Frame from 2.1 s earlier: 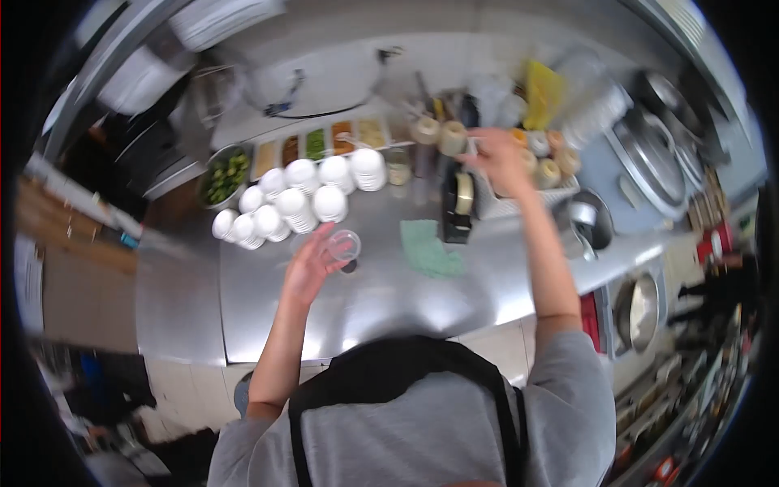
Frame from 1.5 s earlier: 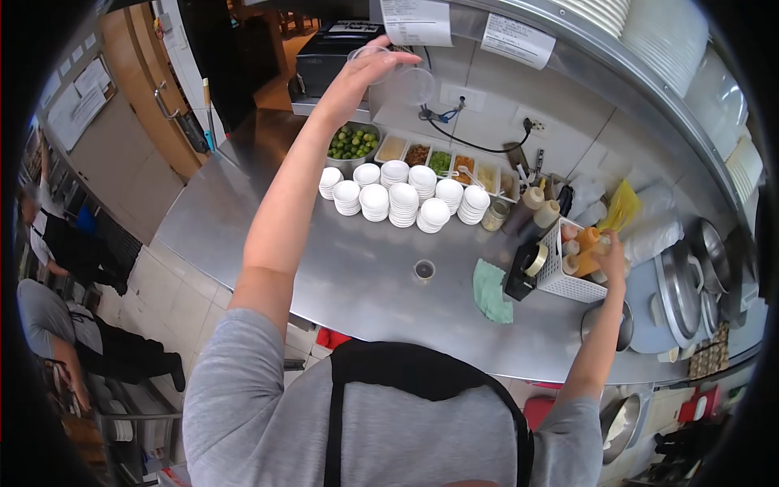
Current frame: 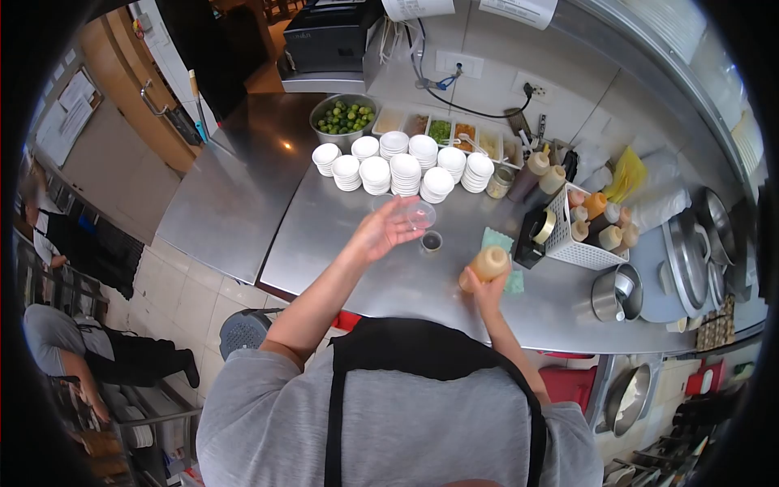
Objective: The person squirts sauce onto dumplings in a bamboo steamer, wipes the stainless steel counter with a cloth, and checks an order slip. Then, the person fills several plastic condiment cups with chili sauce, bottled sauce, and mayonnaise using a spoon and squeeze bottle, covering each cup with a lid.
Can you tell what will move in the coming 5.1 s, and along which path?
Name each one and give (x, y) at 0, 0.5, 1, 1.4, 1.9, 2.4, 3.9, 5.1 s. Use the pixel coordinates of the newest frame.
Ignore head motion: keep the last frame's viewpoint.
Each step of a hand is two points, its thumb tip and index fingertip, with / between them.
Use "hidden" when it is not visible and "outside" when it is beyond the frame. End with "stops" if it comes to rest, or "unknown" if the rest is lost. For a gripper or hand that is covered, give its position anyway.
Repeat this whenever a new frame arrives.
squeeze bottle of orange sauce: (484, 269) (517, 208) (531, 204) (547, 216) (571, 238) (599, 222) (592, 228) (592, 228)
clear hinged-lid cup for orange sauce: (419, 215) (444, 216) (457, 218) (470, 223) (478, 238) (452, 238) (449, 240) hidden
green cleaning cloth: (504, 258) (504, 258) (504, 258) (504, 258) (504, 258) (504, 258) (504, 258) (444, 291)
left hand: (396, 194)/(416, 197) (429, 202)/(445, 207) (444, 206)/(458, 211) (458, 208)/(475, 215) (475, 218)/(492, 227) (432, 222)/(451, 224) (447, 238)/(448, 238) (449, 254)/(449, 230)
right hand: (467, 270)/(501, 251) (512, 215)/(487, 194) (522, 212)/(496, 198) (539, 222)/(514, 204) (556, 243)/(576, 212) (594, 210)/(615, 209) (445, 255)/(462, 221) (437, 305)/(427, 293)

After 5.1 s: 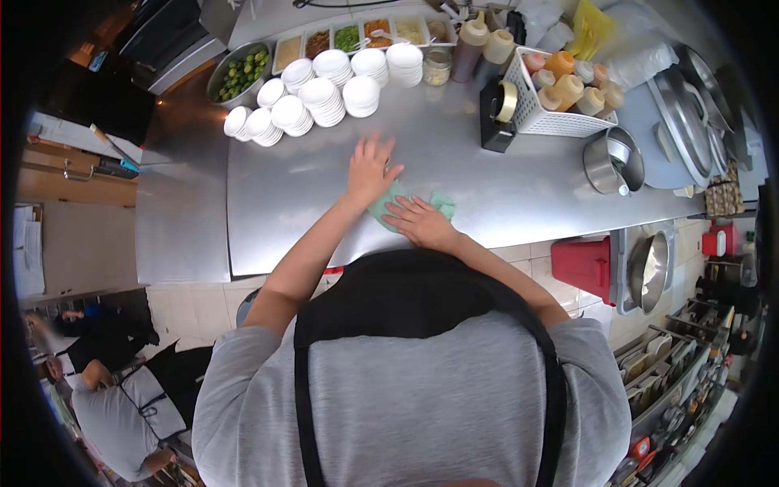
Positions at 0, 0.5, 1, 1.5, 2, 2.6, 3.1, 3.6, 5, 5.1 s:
clear cup of dark sauce: (385, 166) (313, 166) stops
green cleaning cloth: (411, 208) (534, 185) stops
clear hinged-lid cup for mayonnaise: hidden hidden hidden (401, 124) (312, 273) (272, 404) (288, 406) (291, 398) (321, 242) (330, 213)
empty clear hinged-lid cup: hidden hidden hidden (413, 128) (373, 163) (362, 137) stops
large clear mayonnaise jar: hidden hidden hidden hidden hidden hidden (268, 264) (267, 266) (398, 243) (400, 235)
round yellow jar lid: hidden hidden hidden hidden hidden hidden hidden hidden (389, 266) (403, 246)
left hand: (398, 168)/(389, 142) (313, 167)/(309, 142) (310, 197)/(296, 185) (385, 141)/(385, 131) (315, 262)/(312, 240) (271, 395)/(272, 383) (304, 401)/(305, 400) (309, 393)/(309, 393) (378, 266)/(383, 205) (367, 260)/(407, 195)
right hand: (406, 229)/(389, 220) (539, 145)/(543, 135) (529, 4)/outside (414, 141)/(396, 108) (360, 211)/(335, 184) (280, 340)/(278, 337) (271, 261)/(273, 265) (268, 259)/(267, 259) (436, 246)/(423, 208) (432, 254)/(420, 197)

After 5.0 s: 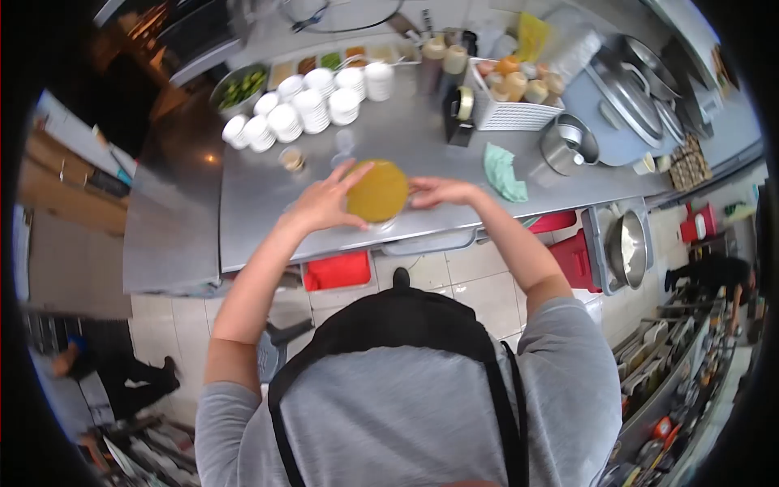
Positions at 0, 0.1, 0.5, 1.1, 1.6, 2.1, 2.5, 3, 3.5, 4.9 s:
clear hinged-lid cup for mayonnaise: (316, 190) (325, 161) (325, 161) (325, 161) (325, 161) (325, 161) (331, 169) (337, 175) (350, 189) (354, 185)
large clear mayonnaise jar: (381, 207) (383, 202) (388, 193) (398, 176) (414, 189) (407, 172) (396, 168) stops
round yellow jar lid: (376, 191) (381, 188) (383, 185) (396, 165) (413, 178) (410, 135) (383, 126) (398, 129) stops
white plastic spoon: hidden hidden hidden hidden hidden hidden (420, 170) (409, 158) (400, 158) (412, 184)
left hand: (365, 218)/(368, 158) (355, 217)/(387, 158) (354, 215)/(387, 157) (364, 196)/(367, 150) (400, 216)/(437, 181) (419, 151)/(407, 110) (358, 112)/(380, 117) (336, 183)/(328, 166) (339, 202)/(338, 192) (349, 203)/(345, 182)
right hand: (414, 206)/(400, 183) (412, 217)/(398, 172) (397, 222)/(396, 167) (403, 201)/(419, 158) (417, 213)/(425, 163) (391, 195)/(426, 158) (428, 178)/(437, 164) (416, 152)/(420, 151) (413, 153)/(411, 150) (442, 180)/(437, 179)

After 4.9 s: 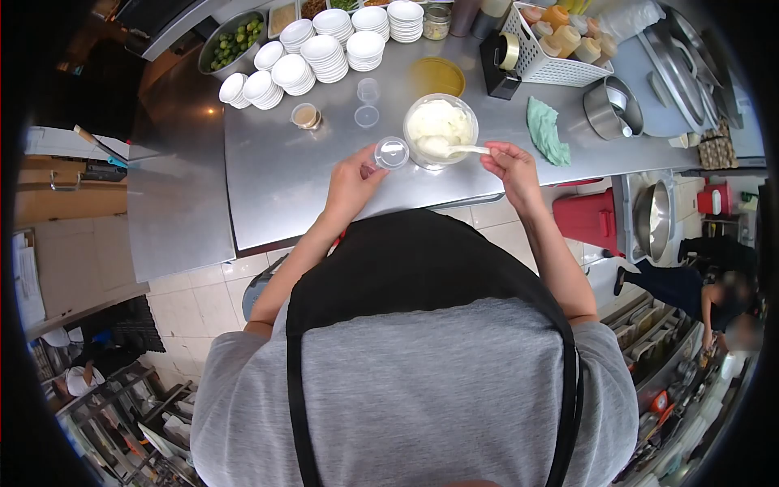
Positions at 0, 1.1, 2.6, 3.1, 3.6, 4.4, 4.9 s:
clear hinged-lid cup for mayonnaise: (391, 153) (423, 128) (384, 141) (417, 141) (408, 135) (413, 121) (396, 114)
white plastic spoon: (458, 149) (435, 119) (467, 131) (430, 136) (459, 105) (466, 119) (469, 125)
left hand: (385, 174)/(378, 148) (426, 149)/(416, 118) (379, 157)/(370, 131) (411, 159)/(406, 129) (403, 153)/(395, 125) (352, 124)/(359, 112) (388, 113)/(390, 108)
right hand: (494, 148)/(487, 145) (484, 113)/(453, 108) (507, 122)/(500, 120) (470, 141)/(446, 131) (513, 111)/(491, 99) (410, 149)/(430, 84) (397, 131)/(414, 78)

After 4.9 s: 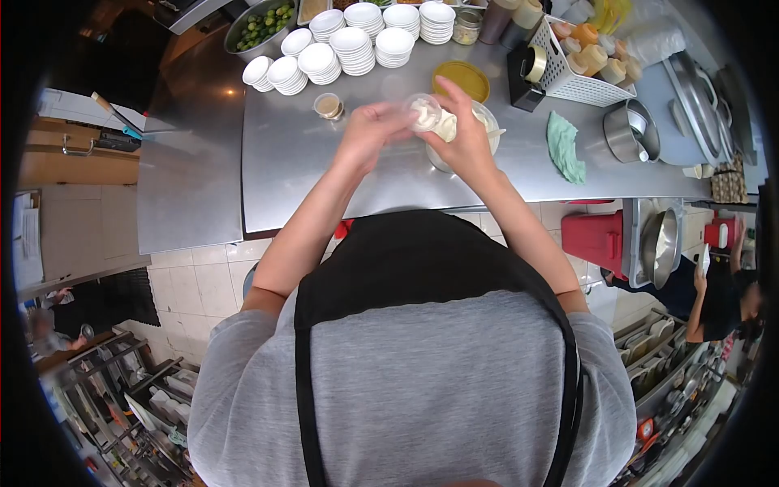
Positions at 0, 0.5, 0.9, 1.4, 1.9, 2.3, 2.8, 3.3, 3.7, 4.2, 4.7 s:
clear hinged-lid cup for mayonnaise: (422, 113) (424, 119) (420, 116) (329, 94) (338, 92) stops
large clear mayonnaise jar: (463, 136) (463, 136) (463, 136) (463, 136) (463, 136) (463, 136) (453, 136) (475, 114) (482, 107) (465, 133) (290, 258)
round yellow jar lid: (461, 83) (461, 83) (461, 83) (461, 83) (470, 85) (478, 120) (458, 124) (480, 104) (486, 96) (468, 123) (288, 254)
left hand: (414, 112)/(416, 107) (420, 121)/(415, 107) (416, 116)/(411, 104) (325, 94)/(319, 91) (350, 101)/(320, 78) (392, 103)/(382, 91) (437, 99)/(452, 105) (426, 120)/(441, 123) (440, 123)/(448, 117) (452, 123)/(446, 117) (284, 267)/(282, 242)
right hand: (421, 130)/(443, 80) (422, 114)/(441, 83) (417, 109)/(435, 85) (484, 76)/(491, 74) (497, 84)/(505, 84) (488, 160)/(484, 152) (446, 162)/(443, 120) (458, 129)/(469, 94) (456, 119)/(473, 87) (490, 117)/(484, 119) (309, 226)/(315, 214)

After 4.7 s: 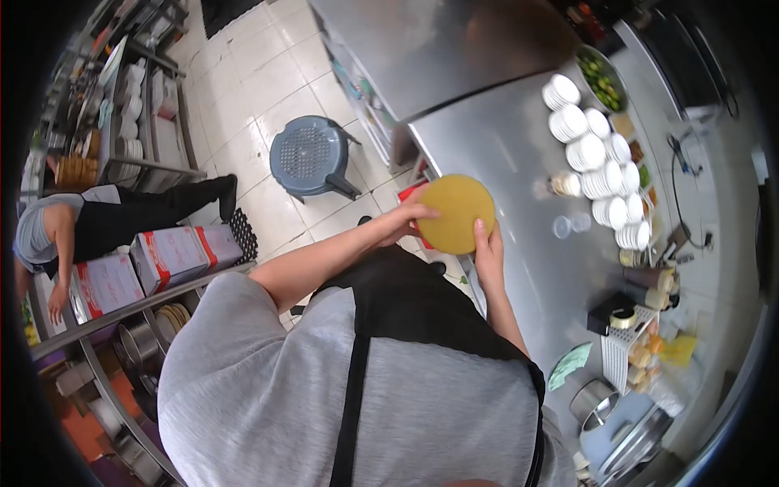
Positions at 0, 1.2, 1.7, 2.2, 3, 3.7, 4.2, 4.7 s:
green cleaning cloth: (568, 365) (568, 365) (568, 365) (568, 365) (536, 339) (591, 276) (557, 345) (562, 336)
clear hinged-lid cup for mayonnaise: (568, 184) (568, 184) (571, 182) (594, 194) (602, 208) stops
white printed order slip: hidden hidden hidden (752, 155) (746, 140) (739, 138) (738, 145) (737, 152)
left hand: (438, 212)/(441, 187) (376, 133)/(380, 137) (370, 180)/(375, 179) (503, 200)/(506, 189) (753, 189)/(754, 169) (740, 189)/(742, 166) (739, 185)/(740, 164) (738, 183)/(738, 161)
right hand: (482, 220)/(481, 212) (437, 171)/(470, 148) (565, 176)/(594, 181) (587, 208)/(608, 206) (529, 343)/(537, 343) (598, 267)/(611, 269) (562, 343)/(577, 344) (563, 331)/(575, 337)

